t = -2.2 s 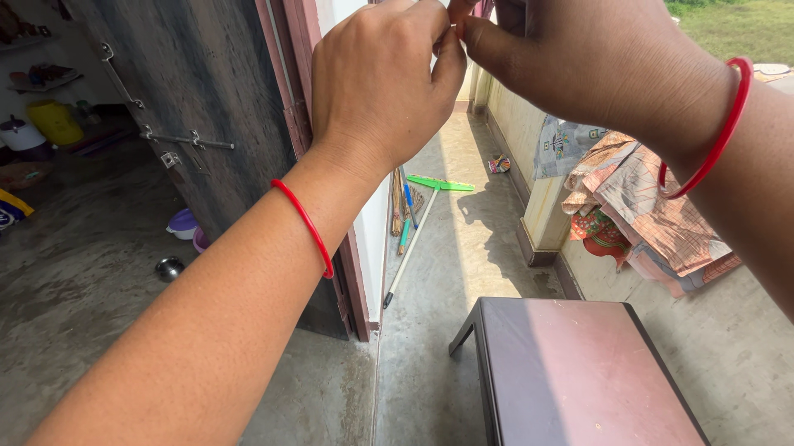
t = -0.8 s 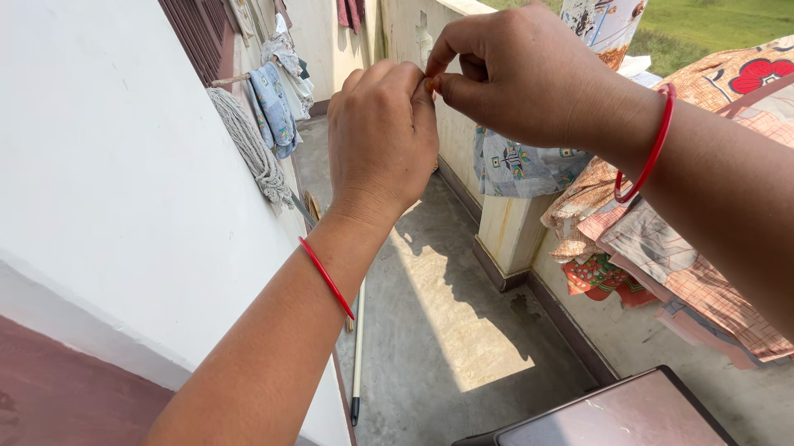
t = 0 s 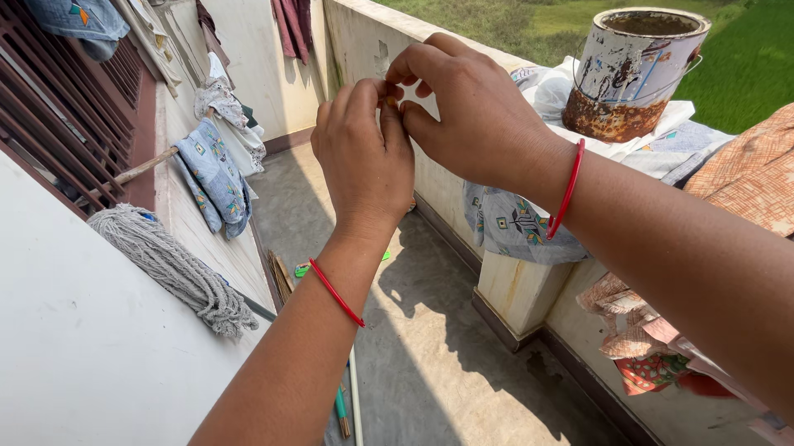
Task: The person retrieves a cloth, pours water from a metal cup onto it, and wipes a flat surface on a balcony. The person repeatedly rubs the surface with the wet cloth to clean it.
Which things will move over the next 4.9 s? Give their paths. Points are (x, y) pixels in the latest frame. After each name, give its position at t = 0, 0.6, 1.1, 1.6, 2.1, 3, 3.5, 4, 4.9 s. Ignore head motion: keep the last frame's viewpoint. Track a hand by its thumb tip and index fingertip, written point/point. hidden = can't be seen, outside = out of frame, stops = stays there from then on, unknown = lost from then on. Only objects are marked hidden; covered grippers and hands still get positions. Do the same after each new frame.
left hand: (390, 104)/(395, 100) (364, 25)/(365, 23) outside outside outside outside outside outside outside
right hand: (411, 113)/(398, 82) (375, 26)/(366, 1) outside outside outside outside outside outside outside

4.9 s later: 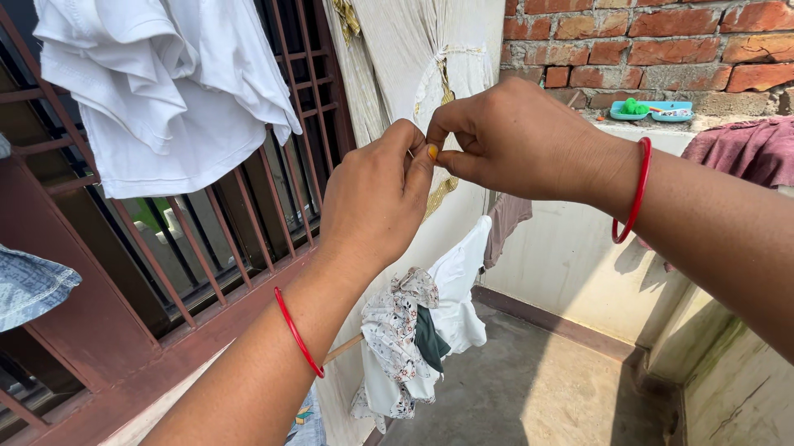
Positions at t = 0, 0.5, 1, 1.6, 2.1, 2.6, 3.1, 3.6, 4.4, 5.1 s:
left hand: (430, 152)/(418, 156) (430, 171)/(420, 177) (407, 195)/(398, 204) (379, 301)/(377, 298) (390, 281)/(384, 257) (509, 224)/(498, 214) (653, 242)/(638, 242) outside outside outside
right hand: (451, 162)/(441, 144) (451, 183)/(440, 163) (424, 205)/(416, 187) (392, 303)/(384, 297) (402, 279)/(399, 272) (500, 231)/(519, 230) (789, 330)/(788, 304) outside outside outside

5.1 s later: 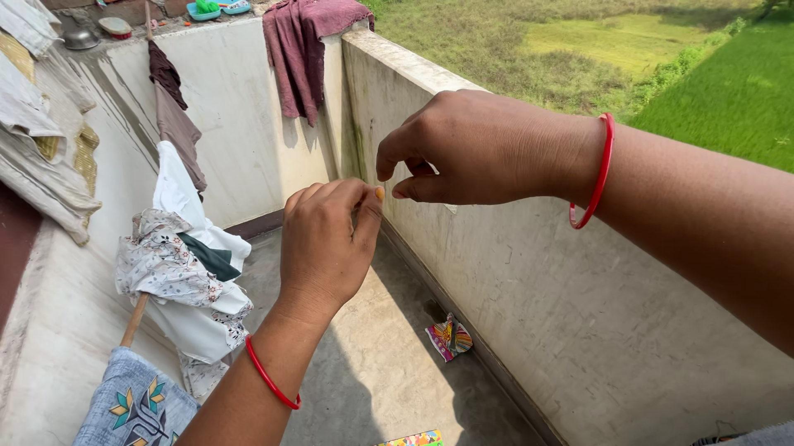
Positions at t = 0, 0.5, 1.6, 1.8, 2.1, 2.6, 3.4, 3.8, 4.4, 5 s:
left hand: (379, 192)/(367, 206) (370, 140)/(355, 135) outside outside outside outside outside outside (348, 25)/(337, 19) (337, 45)/(337, 48)
right hand: (405, 191)/(387, 172) (384, 136)/(360, 120) outside outside outside outside outside outside (366, 48)/(376, 31) (371, 70)/(385, 46)

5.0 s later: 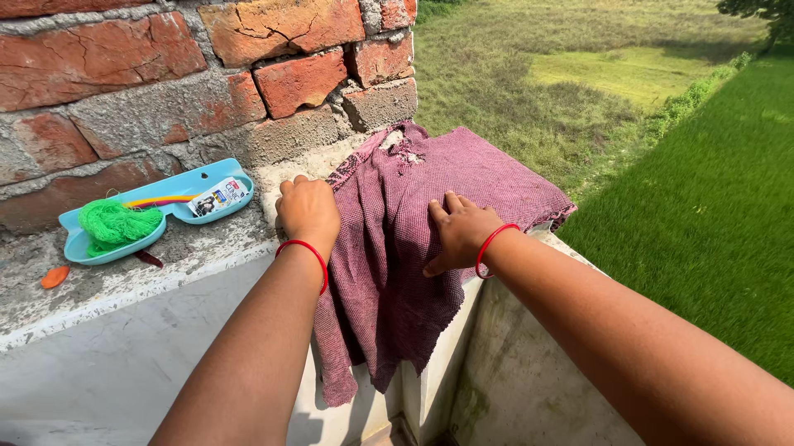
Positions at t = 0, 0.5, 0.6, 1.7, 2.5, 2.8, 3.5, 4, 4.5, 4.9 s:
left hand: (319, 198)/(319, 199) (344, 178)/(342, 185) (351, 184)/(351, 192) unknown
right hand: (427, 278)/(433, 199) (424, 280)/(436, 203) (419, 276)/(438, 196) outside outside unknown

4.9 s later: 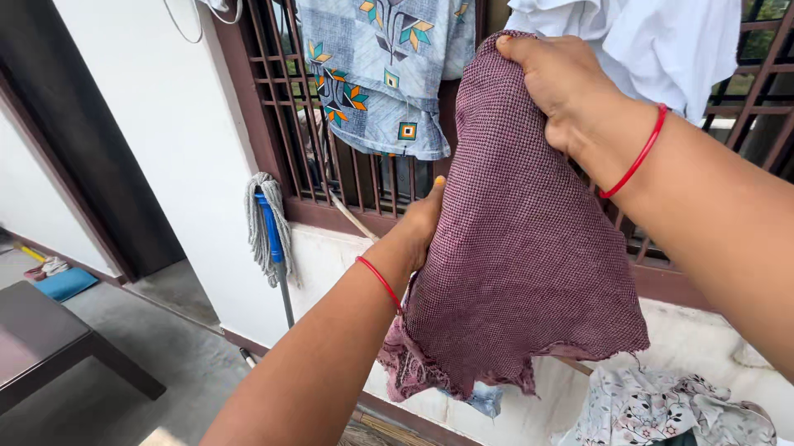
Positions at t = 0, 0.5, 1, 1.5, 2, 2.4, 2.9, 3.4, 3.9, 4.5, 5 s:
left hand: (443, 175)/(417, 189) (417, 161)/(420, 145) (338, 142)/(342, 129) (338, 201)/(335, 181) (48, 141)/(18, 95) outside (16, 155)/outside (9, 154)/(14, 148) outside (1, 172)/outside outside
right hand: (512, 42)/(499, 60) (485, 68)/(483, 59) (460, 103)/(456, 103) (344, 89)/(337, 60) (261, 104)/(253, 92) (234, 147)/(235, 119) (160, 77)/(200, 97) (132, 103)/(193, 120) (157, 165)/(170, 149) (65, 170)/(57, 135) outside

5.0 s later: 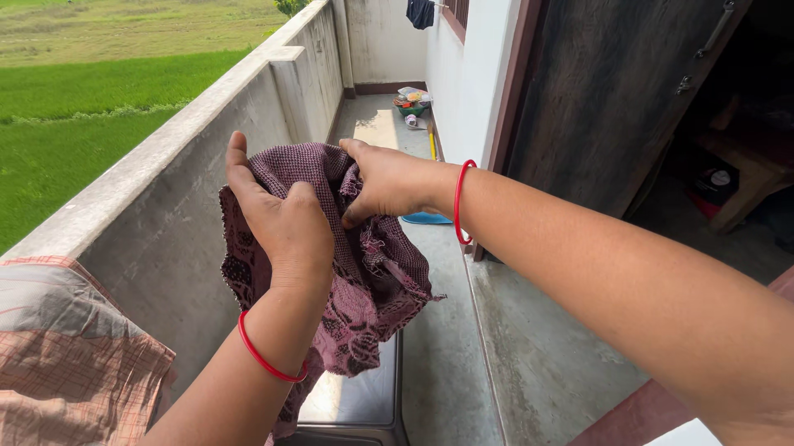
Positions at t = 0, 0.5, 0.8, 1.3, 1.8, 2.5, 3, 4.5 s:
maroon patterned cloth: (341, 273) (341, 273) (341, 273) (341, 273) (341, 273) (341, 273) (341, 273) outside
left hand: (300, 194)/(234, 135) (241, 238)/(191, 214) (229, 268)/(191, 256) (222, 298)/(172, 266) (103, 346)/outside outside (196, 423)/(146, 412) outside
right hand: (347, 228)/(344, 139) (309, 265)/(308, 229) (313, 281)/(309, 256) (275, 293)/(267, 277) (67, 343)/(66, 339) outside (194, 419)/(195, 402) outside

